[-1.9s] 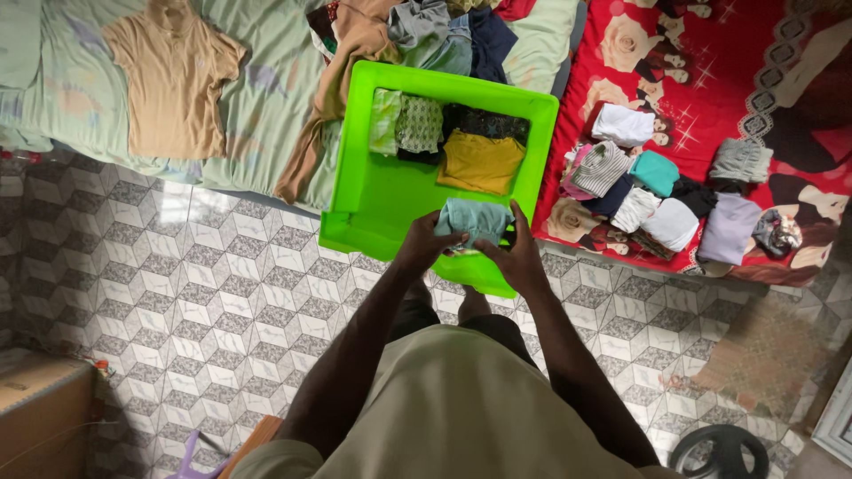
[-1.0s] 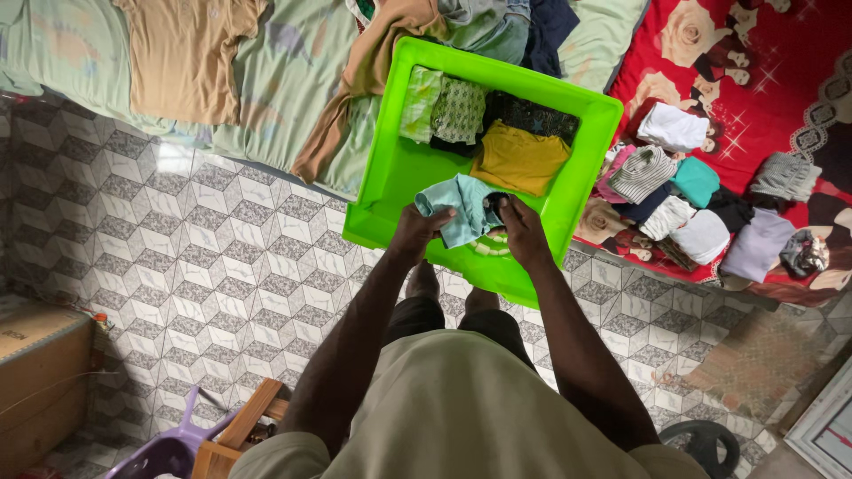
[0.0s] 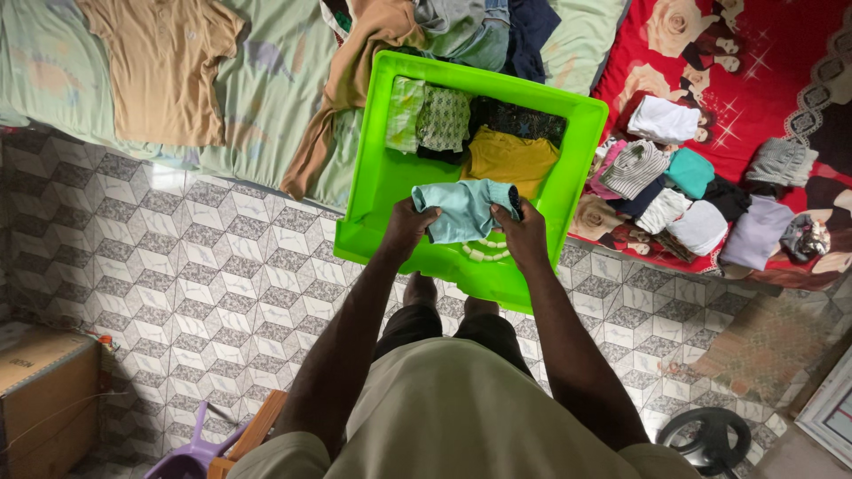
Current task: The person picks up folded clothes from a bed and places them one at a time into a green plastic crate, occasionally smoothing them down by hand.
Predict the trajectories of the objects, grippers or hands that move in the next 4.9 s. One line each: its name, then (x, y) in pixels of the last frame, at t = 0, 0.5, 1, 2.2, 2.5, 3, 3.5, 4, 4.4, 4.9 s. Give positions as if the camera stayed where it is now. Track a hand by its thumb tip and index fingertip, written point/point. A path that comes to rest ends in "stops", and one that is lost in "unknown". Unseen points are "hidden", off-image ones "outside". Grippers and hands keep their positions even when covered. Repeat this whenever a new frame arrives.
light blue folded garment: (465, 209) (442, 200) (422, 188) (419, 184) (420, 183) (414, 153) stops
left hand: (439, 211)/(433, 215) (417, 194)/(408, 191) (396, 191)/(391, 176) (409, 203)/(402, 170) (406, 198)/(404, 173) (417, 213)/(414, 194) (438, 234)/(427, 219) (472, 242)/(457, 226) (492, 253)/(477, 240) (497, 242)/(483, 225)
right hand: (494, 207)/(497, 202) (468, 206)/(476, 207) (440, 196)/(443, 198) (443, 212)/(433, 183) (439, 212)/(434, 181) (432, 212)/(439, 179) (449, 221)/(452, 193) (498, 227)/(498, 203) (519, 223)/(519, 202) (520, 241)/(520, 220)

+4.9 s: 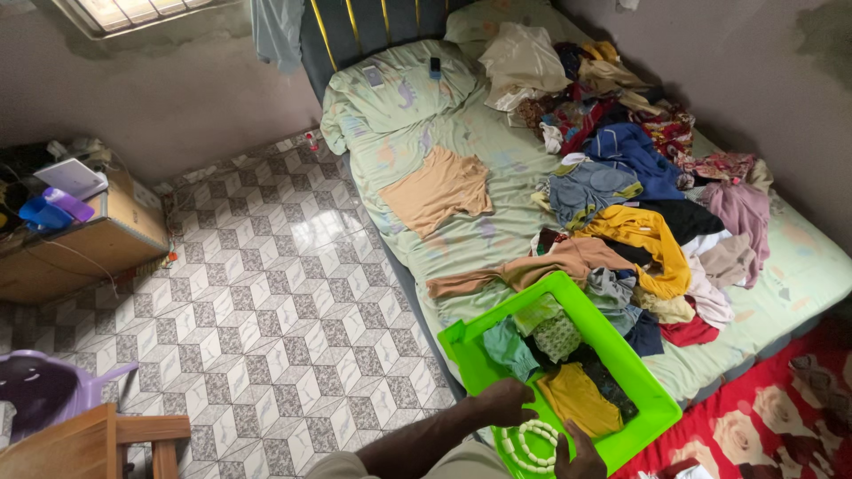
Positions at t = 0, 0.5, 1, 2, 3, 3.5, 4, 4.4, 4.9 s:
left hand: (533, 418)/(529, 401) (524, 415)/(523, 400) (542, 460)/(547, 444) outside outside outside outside outside outside
right hand: (557, 425)/(566, 412) (562, 442)/(569, 434) outside outside outside outside outside outside outside

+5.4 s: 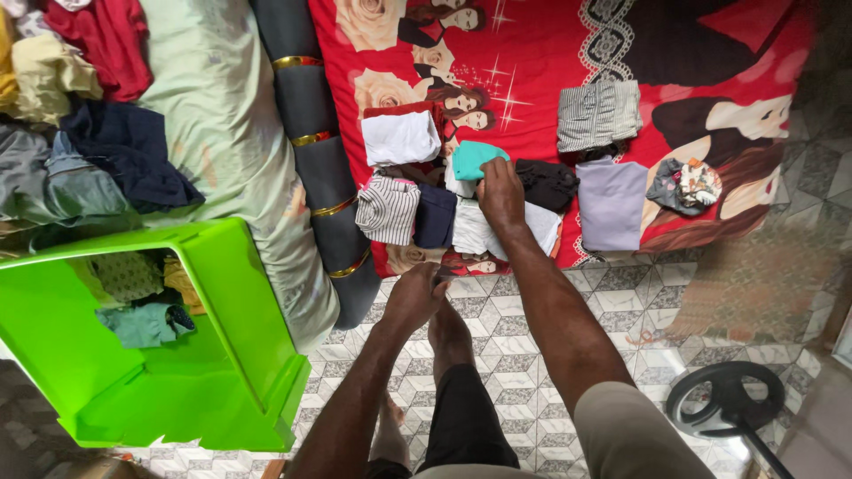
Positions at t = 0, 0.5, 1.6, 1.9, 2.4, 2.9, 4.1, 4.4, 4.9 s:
teal folded garment: (478, 160) (479, 239) outside outside outside outside outside outside outside
left hand: (447, 285)/(436, 266) (455, 304)/(426, 266) outside outside outside outside outside/(164, 467) outside/(157, 468) (121, 454)/(139, 432)
right hand: (483, 185)/(483, 170) (499, 264)/(506, 250) outside outside outside outside (216, 478)/(227, 459) outside/(198, 464) outside/(112, 475)

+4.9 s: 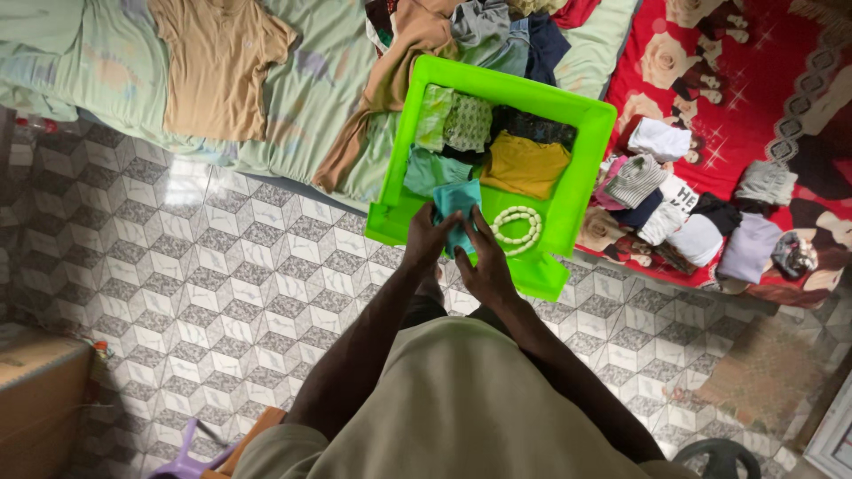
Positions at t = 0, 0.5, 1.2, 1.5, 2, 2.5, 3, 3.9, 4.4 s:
teal folded garment: (458, 213) (430, 194) (421, 176) (416, 172) (421, 171) (421, 171) (427, 166) stops
left hand: (458, 210)/(452, 209) (420, 208)/(421, 202) (414, 199)/(413, 201) (418, 207)/(407, 199) (424, 204)/(420, 173) (419, 207)/(419, 178) (421, 212)/(417, 182) (421, 237)/(421, 233) (419, 288)/(419, 280)
right hand: (457, 252)/(465, 216) (447, 218)/(451, 217) (437, 192)/(445, 184) (435, 195)/(445, 181) (425, 203)/(432, 176) (426, 206)/(432, 176) (428, 213)/(429, 180) (472, 232)/(481, 233) (477, 248)/(479, 244)

